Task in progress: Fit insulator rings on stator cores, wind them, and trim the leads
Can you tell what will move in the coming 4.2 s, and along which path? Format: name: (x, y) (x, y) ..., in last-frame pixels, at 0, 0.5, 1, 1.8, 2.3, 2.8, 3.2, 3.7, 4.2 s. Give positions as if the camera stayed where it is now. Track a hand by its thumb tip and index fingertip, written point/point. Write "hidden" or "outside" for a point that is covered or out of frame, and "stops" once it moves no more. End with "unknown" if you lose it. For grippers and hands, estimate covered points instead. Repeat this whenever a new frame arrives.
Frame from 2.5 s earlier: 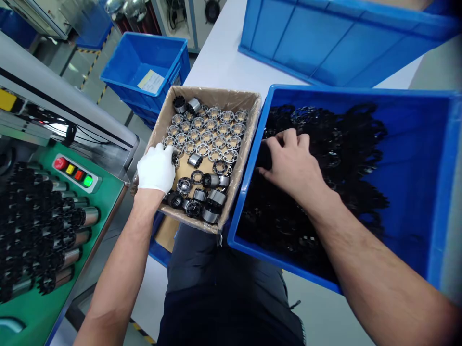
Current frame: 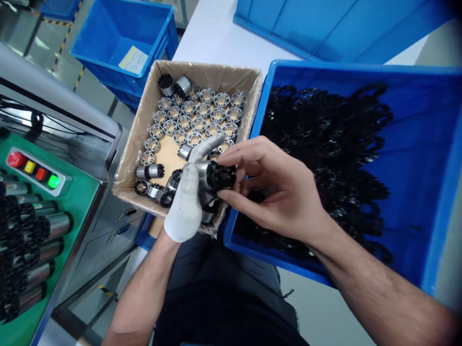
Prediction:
steel stator core: (206, 175) (207, 175) (205, 180) (206, 182) (204, 175) (209, 174) (205, 169) (162, 161) (162, 161)
handful of black insulator rings: (225, 177) (223, 176) (222, 181) (234, 165) (217, 174) (222, 172) (225, 172) (230, 173) (225, 187)
left hand: (188, 162)/(220, 141) (197, 160)/(225, 152) (192, 159)/(223, 154) (196, 148)/(215, 137) (190, 157)/(210, 150) (203, 166)/(219, 149) (215, 172)/(211, 146) (222, 177)/(209, 149) unknown
right hand: (216, 195)/(216, 168) (212, 194)/(211, 167) (210, 202)/(210, 172) (220, 191)/(258, 174) (211, 193)/(213, 162) (210, 188)/(220, 164) (212, 183)/(222, 154) (230, 178)/(248, 167) (224, 179)/(220, 179)

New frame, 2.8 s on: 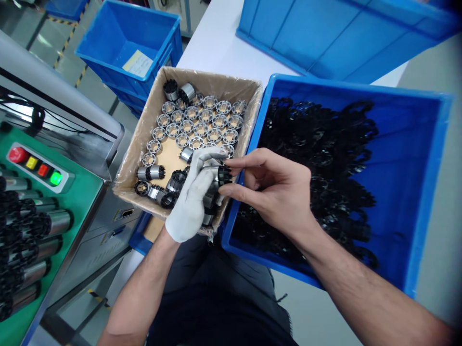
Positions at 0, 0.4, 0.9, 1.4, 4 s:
steel stator core: (214, 176) (211, 171) (168, 162) (168, 162) hidden
handful of black insulator rings: (225, 175) (229, 175) (234, 175) (229, 189) hidden
left hand: (208, 168)/(222, 153) (218, 174)/(215, 149) (225, 180)/(213, 152) unknown
right hand: (213, 190)/(223, 168) (215, 185)/(225, 158) (235, 181)/(252, 170) (228, 181)/(225, 181) (254, 200)/(250, 181)

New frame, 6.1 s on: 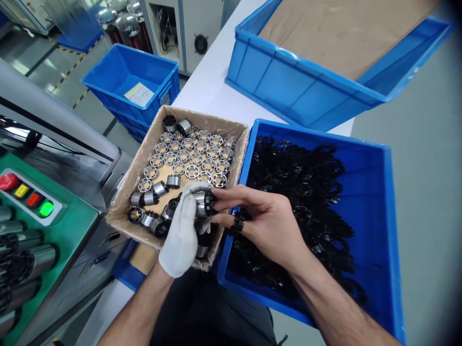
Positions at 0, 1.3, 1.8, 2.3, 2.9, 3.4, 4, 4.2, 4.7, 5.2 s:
steel stator core: (201, 205) (198, 209) (184, 186) (184, 186) hidden hidden hidden hidden hidden hidden
steel stator core: hidden hidden hidden hidden (194, 196) (198, 204) (202, 213) (203, 212) (201, 210) (199, 208)
steel stator core: hidden hidden hidden hidden (192, 218) (196, 226) (201, 235) hidden hidden hidden
handful of black insulator rings: (237, 221) (267, 202) hidden hidden hidden hidden hidden hidden hidden hidden
handful of black insulator rings: hidden hidden hidden (243, 202) (270, 182) (232, 209) (235, 220) (236, 218) (241, 209) (223, 211)
left hand: (190, 191)/(209, 186) (213, 211)/(207, 198) (145, 173)/(146, 177) (151, 180)/(153, 175) (197, 183)/(197, 190) unknown
right hand: (206, 219)/(208, 194) (237, 195)/(238, 195) (246, 208)/(239, 198) (245, 213)/(238, 205) (249, 188)/(246, 178) (207, 220)/(207, 200) (205, 229)/(208, 210) (206, 229)/(209, 209) (213, 221)/(212, 190) (222, 207)/(215, 201)

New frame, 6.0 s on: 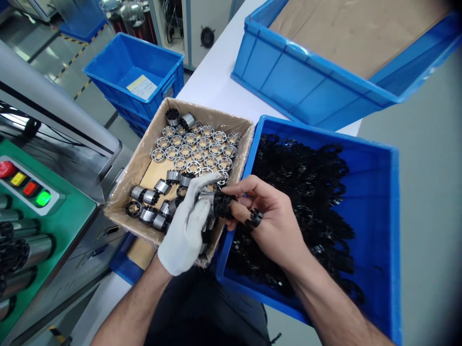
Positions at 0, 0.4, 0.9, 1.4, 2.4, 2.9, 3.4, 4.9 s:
steel stator core: (207, 204) (179, 190) (149, 168) stops
steel stator core: hidden hidden (190, 206) (199, 202) (200, 211) (200, 198) (200, 198) hidden
handful of black insulator rings: (225, 205) (247, 198) (223, 202) (257, 228) (257, 210) (226, 198) (215, 191) hidden
left hand: (204, 198)/(218, 176) (190, 189)/(184, 172) (195, 187)/(187, 170) (184, 181)/(207, 183) (195, 180)/(201, 199) (208, 184)/(208, 184) (191, 182)/(207, 181) (157, 147)/(162, 150)
right hand: (222, 207)/(223, 197) (229, 195)/(237, 186) (227, 196)/(218, 191) (210, 228)/(220, 195) (227, 189)/(218, 180) (221, 206)/(247, 204) (209, 218)/(219, 190) (255, 191)/(250, 174)

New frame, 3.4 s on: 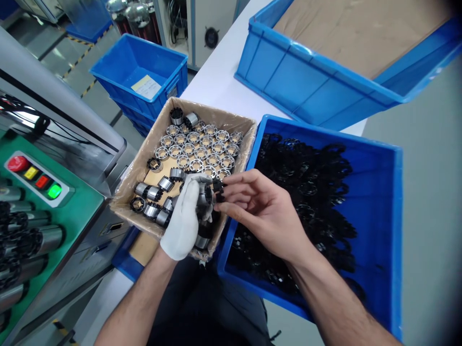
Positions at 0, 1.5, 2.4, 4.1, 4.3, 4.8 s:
steel stator core: hidden hidden (210, 188) (194, 204) (209, 208) (210, 204)
steel stator core: hidden hidden (204, 207) hidden hidden (210, 226)
handful of black insulator rings: hidden (252, 178) (259, 182) (260, 198) (250, 198) (251, 207)
left hand: (194, 178)/(210, 178) (161, 145)/(166, 148) (208, 176)/(209, 189) (221, 200)/(206, 193) (225, 208)/(223, 200) (199, 194)/(219, 174)
right hand: (212, 212)/(221, 185) (257, 189)/(252, 172) (253, 188)/(250, 175) (224, 208)/(242, 192) (215, 213)/(226, 188) (218, 216)/(229, 197)

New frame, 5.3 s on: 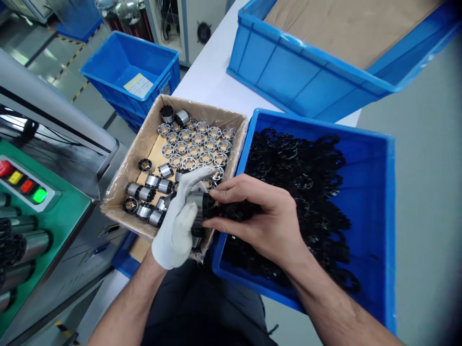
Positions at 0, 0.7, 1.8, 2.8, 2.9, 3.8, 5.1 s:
steel stator core: (196, 205) (188, 210) (196, 201) hidden hidden hidden hidden
steel stator core: (196, 229) hidden (192, 224) (147, 186) (153, 190) (190, 217) (199, 204)
handful of black insulator rings: (235, 208) (249, 202) (233, 203) (228, 199) (227, 197) (239, 206) (230, 197)
left hand: (192, 198)/(209, 170) (220, 208)/(210, 204) (188, 188)/(209, 174) (165, 187)/(145, 158) (174, 193)/(155, 167) (227, 225)/(205, 215) (188, 190)/(204, 190)
right hand: (197, 229)/(212, 207) (214, 224)/(243, 203) (197, 220)/(205, 191) (212, 202)/(206, 194) (210, 199)/(207, 191) (207, 209)/(213, 201) (216, 207)/(209, 192)

